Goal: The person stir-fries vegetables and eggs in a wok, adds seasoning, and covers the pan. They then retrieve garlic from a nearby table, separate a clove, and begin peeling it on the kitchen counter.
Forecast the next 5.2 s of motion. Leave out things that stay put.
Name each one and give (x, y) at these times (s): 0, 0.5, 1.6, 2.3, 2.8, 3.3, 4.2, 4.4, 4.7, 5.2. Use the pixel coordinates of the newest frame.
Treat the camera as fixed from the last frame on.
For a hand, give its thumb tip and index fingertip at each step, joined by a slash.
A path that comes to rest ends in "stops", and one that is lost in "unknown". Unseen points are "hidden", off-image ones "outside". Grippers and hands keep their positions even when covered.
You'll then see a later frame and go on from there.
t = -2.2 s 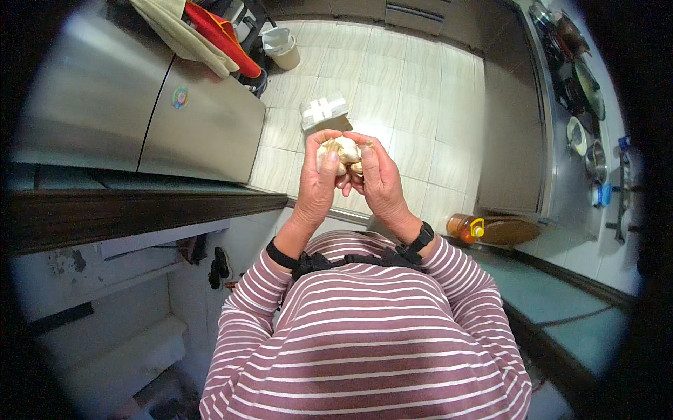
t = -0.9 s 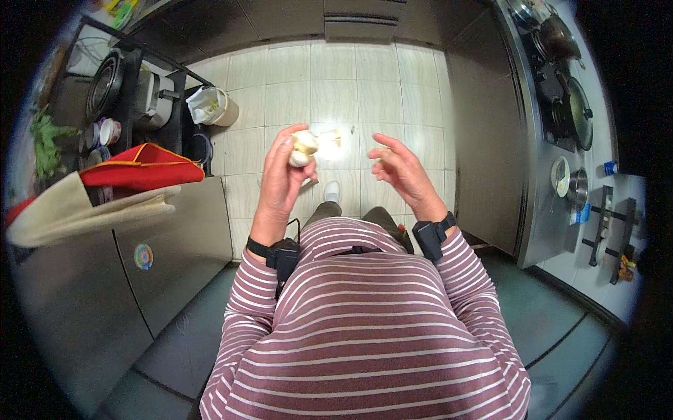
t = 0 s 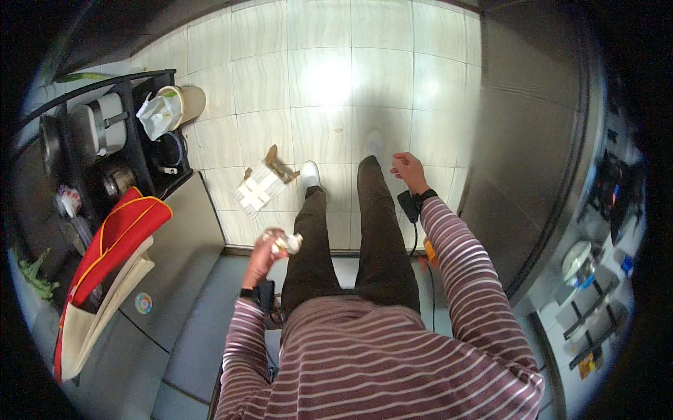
garlic bulb: (282, 244) (320, 266) (272, 147) hidden hidden hidden hidden hidden hidden hidden
left hand: (277, 232)/(281, 232) (317, 255)/(321, 258) (246, 138)/(279, 130) unknown
right hand: (393, 161)/(393, 157) (344, 144)/(350, 136) (311, 152)/(309, 151) unknown

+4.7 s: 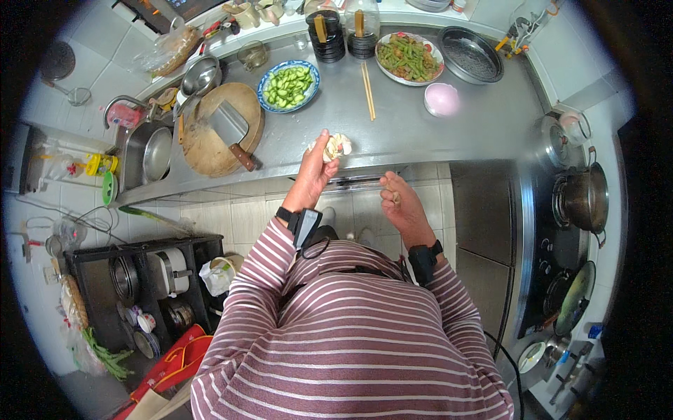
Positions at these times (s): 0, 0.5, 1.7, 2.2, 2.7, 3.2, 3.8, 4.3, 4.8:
garlic bulb: (335, 147) (347, 109) (338, 100) stops
pale yellow garlic clove: (395, 197) (404, 176) hidden hidden (414, 143) (373, 124) (344, 112) (340, 101) (369, 138)
brownish garlic clove: hidden (403, 186) hidden hidden (412, 150) (395, 147) (379, 144) (354, 133) (354, 133)
white garlic clove: hidden hidden hidden hidden (403, 147) (388, 143) (375, 139) (362, 122) (362, 122)
left hand: (323, 132)/(336, 140) (351, 111)/(348, 103) (430, 159)/(441, 143) (435, 144)/(440, 145) (396, 121)/(411, 125) (375, 125)/(376, 118) (340, 108)/(344, 108) (334, 99)/(345, 97) (366, 142)/(373, 133)
right hand: (390, 180)/(387, 176) (418, 168)/(405, 159) (410, 150)/(422, 132) (439, 156)/(428, 144) (409, 136)/(402, 133) (381, 122)/(373, 119) (383, 128)/(380, 127) (369, 110)/(367, 108) (380, 140)/(374, 145)

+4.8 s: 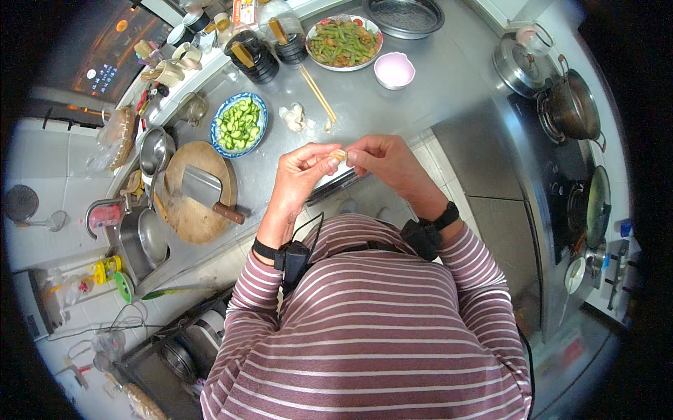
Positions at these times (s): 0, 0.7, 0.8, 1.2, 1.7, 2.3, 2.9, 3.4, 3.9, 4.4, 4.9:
pale yellow garlic clove: (338, 155) (354, 169) (350, 166) (325, 156) (327, 154) (330, 166) (321, 158) (327, 163) (325, 158) (322, 156) (327, 168)
left hand: (337, 160)/(339, 146) (359, 176)/(356, 154) (355, 174)/(353, 153) (329, 160)/(331, 146) (329, 164)/(324, 145) (334, 174)/(331, 154) (322, 162)/(326, 148) (328, 172)/(325, 155) (326, 166)/(324, 150) (315, 160)/(327, 143) (321, 168)/(323, 164)
right hand: (349, 154)/(345, 159) (360, 167)/(364, 172) (358, 166)/(362, 171) (359, 152)/(358, 162) (340, 153)/(334, 151) (342, 164)/(349, 161) (356, 150)/(355, 161) (337, 163)/(338, 160) (337, 153)/(339, 154) (354, 147)/(348, 149) (339, 162)/(333, 166)

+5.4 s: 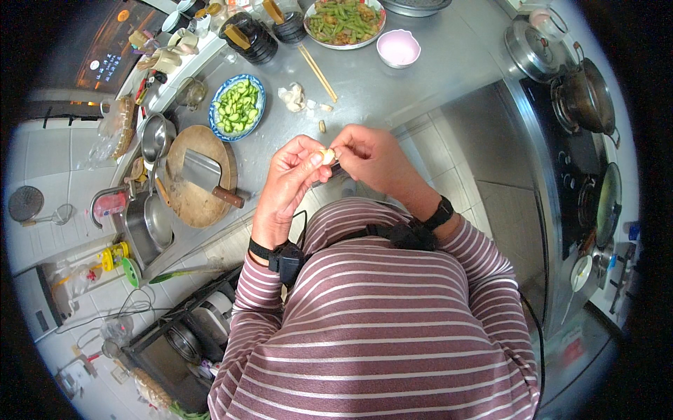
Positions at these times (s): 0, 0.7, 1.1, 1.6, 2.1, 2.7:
pale yellow garlic clove: (327, 156) (327, 156) (337, 147) (329, 138) (325, 142) (326, 149)
left hand: (319, 153)/(322, 152) (321, 155)/(323, 153) (330, 147)/(333, 140) (335, 146)/(333, 127) (334, 149)/(329, 136) (336, 155)/(327, 147)
right hand: (335, 151)/(332, 153) (339, 156)/(338, 159) (347, 145)/(344, 151) (343, 135)/(340, 144) (360, 122)/(357, 132) (339, 145)/(340, 143)

